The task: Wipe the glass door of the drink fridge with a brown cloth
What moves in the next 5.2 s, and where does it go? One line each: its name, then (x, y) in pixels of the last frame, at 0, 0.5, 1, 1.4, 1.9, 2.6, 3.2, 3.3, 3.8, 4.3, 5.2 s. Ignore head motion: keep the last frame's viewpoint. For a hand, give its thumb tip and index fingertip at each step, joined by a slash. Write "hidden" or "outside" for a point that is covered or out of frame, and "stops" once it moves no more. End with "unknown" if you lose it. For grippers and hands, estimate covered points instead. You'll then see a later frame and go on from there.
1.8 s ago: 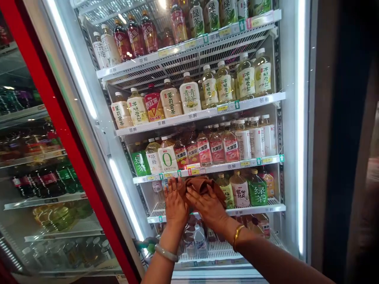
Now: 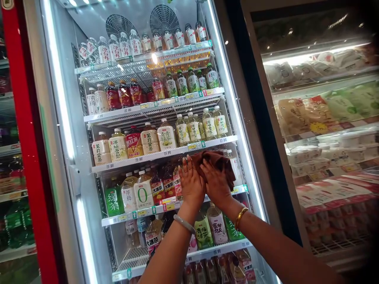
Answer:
brown cloth: (214, 166) (218, 148) (207, 157) (185, 127) (193, 142) (197, 152) (184, 170) (183, 162) (151, 180) (143, 166) (165, 176)
left hand: (198, 175)/(193, 159) (193, 154)/(188, 140) (181, 159)/(174, 145) (169, 140)/(165, 127) (166, 150)/(163, 136) (165, 159)/(163, 144) (159, 175)/(152, 160) (159, 174)/(152, 160) (133, 187)/(127, 172) (123, 185)/(119, 171) (148, 184)/(143, 169)
right hand: (208, 179)/(201, 166) (209, 155)/(204, 140) (202, 169)/(195, 158) (177, 143)/(175, 128) (175, 150)/(186, 129) (183, 148)/(181, 133) (167, 173)/(164, 157) (168, 162)/(166, 147) (133, 187)/(127, 172) (125, 168)/(122, 154) (146, 181)/(142, 166)

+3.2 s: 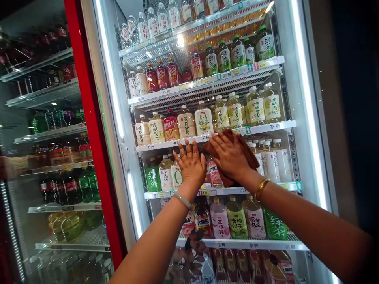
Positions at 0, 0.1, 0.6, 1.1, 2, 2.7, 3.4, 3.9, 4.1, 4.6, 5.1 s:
brown cloth: (232, 154) (230, 144) (194, 161) (186, 147) (210, 158) (242, 157) (262, 128) (279, 143) (267, 110) (254, 111) (231, 75)
left hand: (200, 157)/(194, 141) (201, 156)/(194, 141) (175, 166)/(169, 151) (166, 163)/(162, 149) (190, 165)/(186, 149) (222, 161)/(217, 145) (239, 137)/(233, 124) (261, 145)/(261, 127) (249, 115)/(247, 100) (238, 122)/(239, 102) (207, 84)/(204, 62)
right hand: (212, 155)/(208, 138) (213, 143)/(211, 127) (177, 166)/(171, 151) (170, 147)/(166, 133) (190, 161)/(186, 146) (224, 158)/(220, 141) (247, 127)/(246, 117) (272, 149)/(275, 129) (258, 118)/(258, 100) (246, 126)/(248, 104) (226, 91)/(225, 65)

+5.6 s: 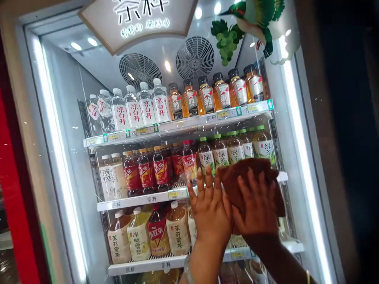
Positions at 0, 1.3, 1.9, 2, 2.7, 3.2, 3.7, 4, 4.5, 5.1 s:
brown cloth: (251, 191) (198, 152) (204, 136) (184, 135) (158, 125) (151, 148) (102, 159) (102, 136) (115, 181) (139, 209)
left hand: (221, 196)/(218, 173) (171, 161)/(168, 141) (160, 148)/(152, 128) (152, 147)/(144, 128) (123, 148)/(117, 128) (118, 153)/(112, 133) (81, 167)/(77, 148) (78, 159)/(79, 142) (96, 191)/(99, 170) (118, 214)/(113, 194)
right hand: (236, 202)/(244, 179) (182, 169)/(183, 142) (188, 151)/(191, 125) (169, 152)/(169, 126) (147, 143)/(145, 117) (143, 160)/(136, 135) (89, 177)/(79, 153) (89, 156)/(83, 131) (99, 198)/(92, 176) (131, 227)/(121, 205)

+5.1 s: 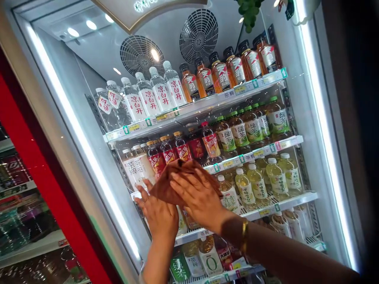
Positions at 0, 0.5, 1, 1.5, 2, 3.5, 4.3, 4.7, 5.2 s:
brown cloth: (184, 183) (192, 177) (233, 148) (269, 161) (258, 167) (298, 171) (316, 187) (273, 169) (280, 163)
left hand: (165, 192)/(154, 176) (170, 191)/(157, 175) (201, 171)/(193, 153) (226, 170)/(222, 151) (233, 180)/(226, 161) (263, 180)/(262, 160) (268, 195)/(269, 175) (240, 188)/(239, 169) (205, 187)/(196, 171)
right hand: (181, 199)/(170, 181) (187, 195)/(178, 174) (224, 168)/(221, 145) (261, 175)/(259, 154) (249, 186)/(242, 169) (292, 186)/(286, 169) (302, 204)/(297, 191) (262, 187)/(260, 167) (259, 178)/(265, 156)

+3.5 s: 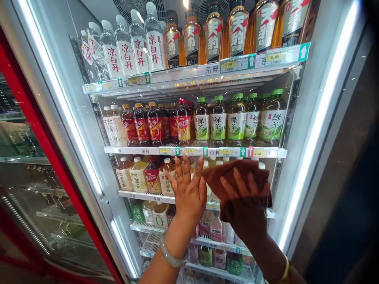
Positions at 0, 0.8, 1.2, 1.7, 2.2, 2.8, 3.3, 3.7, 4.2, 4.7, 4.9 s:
brown cloth: (238, 185) (250, 206) (210, 173) (217, 170) (174, 187) (143, 183) (114, 165) (118, 157) (110, 175) (98, 179) (112, 191)
left hand: (201, 178)/(204, 160) (202, 194)/(207, 176) (177, 177)/(178, 159) (145, 164)/(134, 146) (139, 174)/(133, 157) (125, 175)/(120, 159) (104, 169)/(96, 153) (92, 166)/(85, 151) (96, 175)/(90, 160) (93, 183)/(88, 168) (109, 192)/(109, 176)
right hand: (225, 195)/(225, 178) (231, 215)/(226, 201) (195, 184)/(196, 165) (198, 175)/(207, 157) (168, 190)/(164, 175) (137, 185)/(132, 173) (107, 173)/(102, 158) (111, 166)/(105, 149) (105, 181)/(97, 169) (90, 188)/(83, 175) (106, 196)/(98, 186)

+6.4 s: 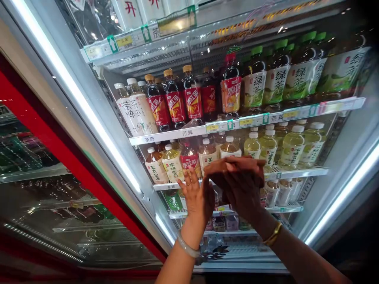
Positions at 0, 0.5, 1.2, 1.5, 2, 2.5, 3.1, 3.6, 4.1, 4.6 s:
brown cloth: (235, 176) (295, 178) (358, 172) (363, 163) (378, 131) outside outside outside (335, 82) (290, 43)
left hand: (203, 184)/(204, 167) (254, 185)/(257, 169) (309, 184)/(313, 167) (325, 182)/(330, 162) (329, 154)/(345, 131) (306, 130)/(337, 98) (294, 101)/(325, 56) (275, 105)/(301, 64) (250, 97)/(267, 54) (225, 74)/(230, 22)
right hand: (227, 186)/(223, 173) (284, 186)/(285, 172) (337, 182)/(346, 166) (345, 175)/(361, 157) (358, 148)/(370, 126) (368, 121)/outside (372, 87)/outside (354, 97)/outside (301, 105)/(325, 58) (258, 75)/(269, 21)

